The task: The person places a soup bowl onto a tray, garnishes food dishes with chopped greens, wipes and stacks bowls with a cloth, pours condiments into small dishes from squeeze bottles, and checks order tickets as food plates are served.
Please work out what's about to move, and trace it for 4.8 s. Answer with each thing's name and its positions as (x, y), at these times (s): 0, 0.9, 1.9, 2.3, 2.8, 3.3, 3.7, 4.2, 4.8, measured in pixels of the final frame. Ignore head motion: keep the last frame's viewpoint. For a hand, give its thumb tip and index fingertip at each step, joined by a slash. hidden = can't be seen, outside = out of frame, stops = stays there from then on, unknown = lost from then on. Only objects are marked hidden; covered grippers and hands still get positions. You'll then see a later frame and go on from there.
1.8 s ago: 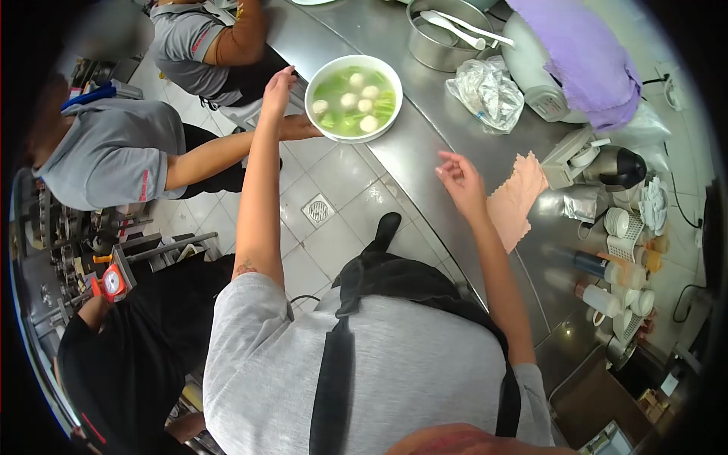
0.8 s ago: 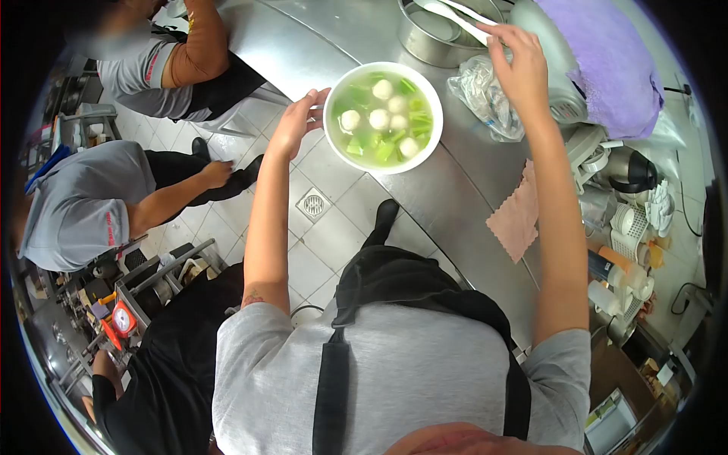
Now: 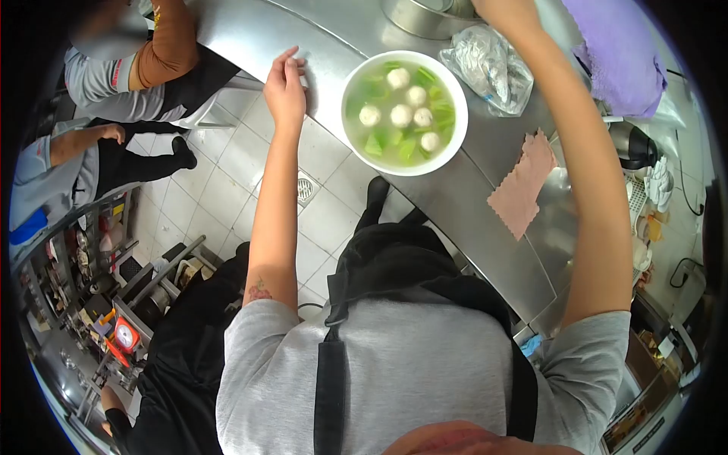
white bowl of meatball soup with underplate: (404, 113) (404, 113) (404, 113) (404, 113) (404, 113) (403, 113) (401, 109) (402, 108) (425, 140)
white plastic rice paddle: hidden (456, 98) (432, 104) (465, 67) (488, 21) hidden hidden hidden hidden
left hand: (292, 59)/(299, 51) (295, 63)/(300, 58) (293, 63)/(299, 59) (295, 64)/(300, 59) (295, 65)/(301, 60) (339, 114)/(345, 93) (340, 117)/(344, 108) (333, 82)/(348, 92) (370, 107)/(367, 83)
right hand: outside (493, 141)/(487, 123) (467, 145)/(461, 129) (510, 111)/(489, 93) (490, 50)/(499, 15) (416, 170)/(472, 117) (423, 163)/(470, 122) (471, 126)/(454, 113) (488, 160)/(475, 137)

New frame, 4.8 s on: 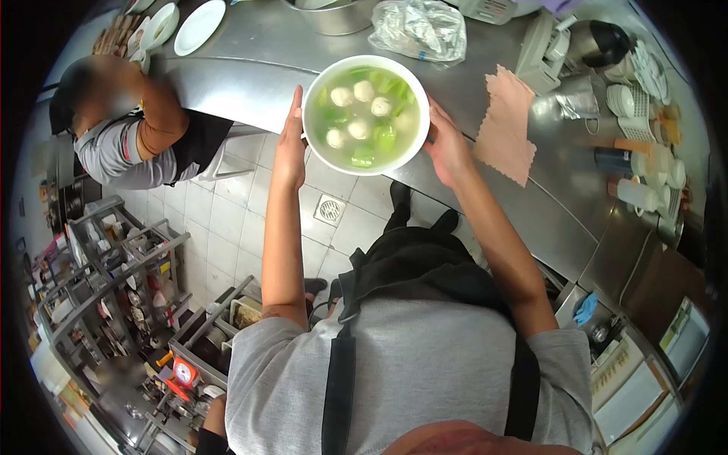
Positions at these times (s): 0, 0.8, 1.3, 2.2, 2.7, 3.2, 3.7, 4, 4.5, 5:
white bowl of meatball soup with underplate: (365, 115) (590, 255) (632, 299) (647, 289) stops
small metal garnish spoon: hidden hidden hidden hidden hidden hidden (607, 354) (605, 354) (612, 363) (648, 310)
left hand: (298, 106)/(300, 90) (574, 212)/(567, 186) (642, 266)/(640, 254) (658, 266)/(655, 263) (636, 268)/(643, 271) (597, 322)/(600, 327) (609, 315)/(615, 312) (624, 291)/(631, 295) stops
right hand: (432, 108)/(420, 95) (607, 271)/(604, 249) (630, 319)/(631, 306) (641, 310)/(640, 305) (628, 332)/(631, 332) (612, 357)/(615, 359) (605, 356)/(607, 353) (603, 360)/(604, 354) (608, 369)/(610, 363) (640, 319)/(646, 316)

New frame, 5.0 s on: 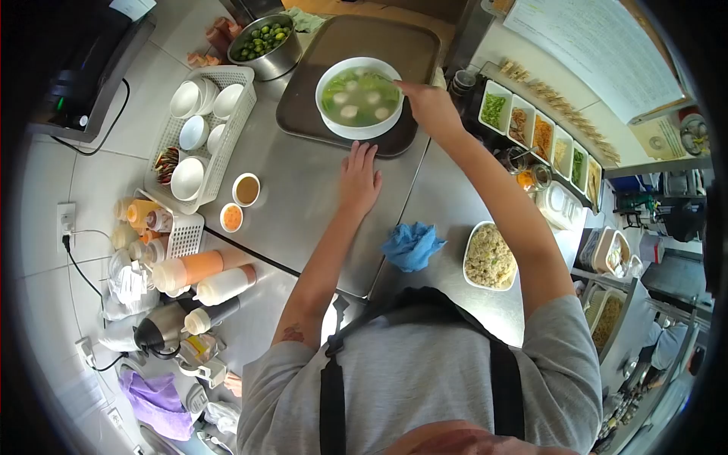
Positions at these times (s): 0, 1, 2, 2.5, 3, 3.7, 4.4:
small metal garnish spoon: (387, 81) (523, 129) (524, 117) (536, 118) (418, 68) hidden hidden
left hand: (378, 172)/(375, 147) (353, 148)/(354, 142) (311, 83)/(304, 82) (415, 250)/(411, 248) (432, 271)/(429, 266) (412, 255)/(410, 246) unknown
right hand: (411, 94)/(400, 78) (528, 133)/(526, 130) (535, 125)/(531, 120) (546, 130)/(542, 123) (432, 70)/(433, 69) (480, 155)/(485, 135) (413, 245)/(407, 231)

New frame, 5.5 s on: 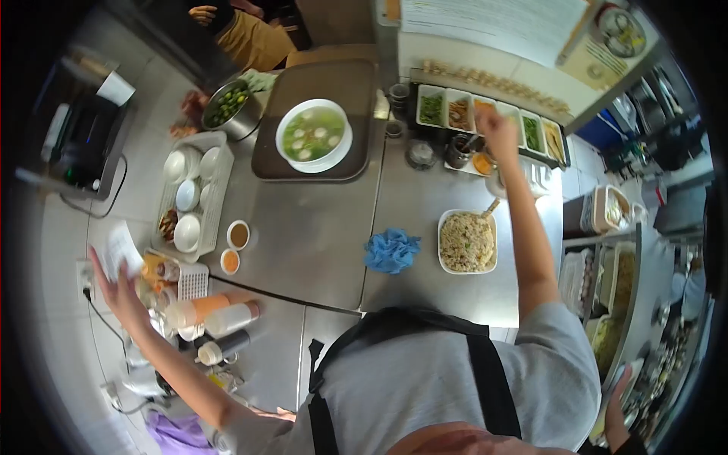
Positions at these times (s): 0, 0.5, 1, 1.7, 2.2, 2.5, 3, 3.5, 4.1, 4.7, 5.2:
white paper order slip: (122, 250) (184, 307) (133, 339) (133, 324) hidden hidden hidden hidden hidden hidden hidden
printed order ticket: hidden hidden hidden hidden hidden hidden hidden (59, 121) (245, 301) hidden hidden
printed order ticket: hidden hidden hidden hidden hidden hidden hidden hidden (418, 184) (485, 194) (355, 313)
printed order ticket: hidden hidden hidden hidden hidden hidden hidden hidden (377, 189) (457, 230) (348, 358)
left hand: (118, 263)/(93, 250) (171, 321)/(167, 304) (134, 348)/(119, 344) (118, 326)/(121, 328) (59, 276)/(46, 273) unknown
right hand: (480, 116)/(475, 113) (572, 115)/(575, 102) (544, 121)/(546, 105) (478, 126)/(474, 105) (481, 140)/(480, 119) (467, 152)/(463, 133) (488, 162)/(484, 144) (367, 220)/(360, 199) (374, 183)/(371, 169) (450, 231)/(453, 212) (352, 375)/(339, 358)

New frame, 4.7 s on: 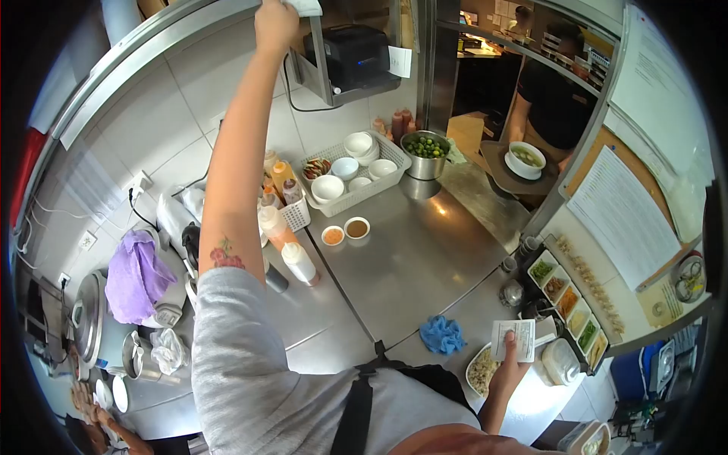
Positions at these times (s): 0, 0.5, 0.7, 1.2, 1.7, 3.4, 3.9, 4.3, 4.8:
printed order ticket: (545, 330) (435, 327) (320, 346) outside outside hidden hidden hidden hidden
printed order ticket: (513, 340) (397, 352) (319, 384) outside outside hidden hidden hidden hidden
left hand: (283, 0)/outside (384, 368)/(394, 340) (307, 375)/(312, 360) outside outside unknown
right hand: (512, 335)/(517, 330) (382, 367)/(384, 350) (314, 404)/(314, 384) outside outside unknown

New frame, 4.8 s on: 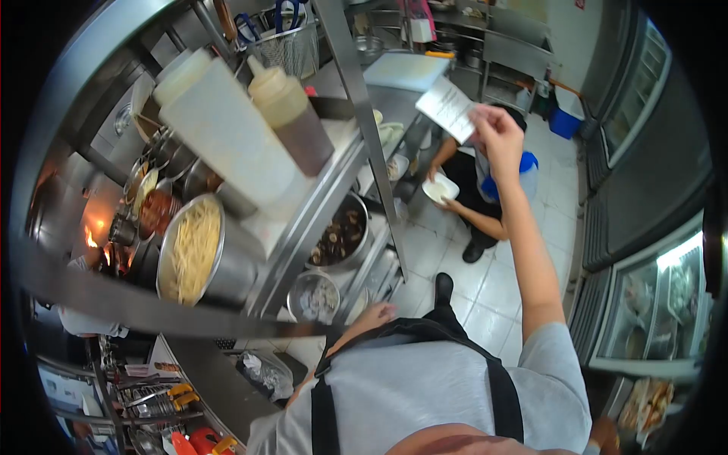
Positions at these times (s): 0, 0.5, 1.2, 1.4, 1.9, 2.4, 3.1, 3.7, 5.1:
printed order ticket: (448, 109) outside hidden hidden hidden hidden hidden hidden hidden
left hand: (390, 314)/(395, 306) (374, 301)/(373, 300) (420, 337)/(418, 335) (420, 365)/(418, 362) outside/(421, 452) outside outside outside unknown
right hand: (473, 117)/(472, 111) outside (374, 5)/(368, 2) (407, 50)/(406, 76) unknown

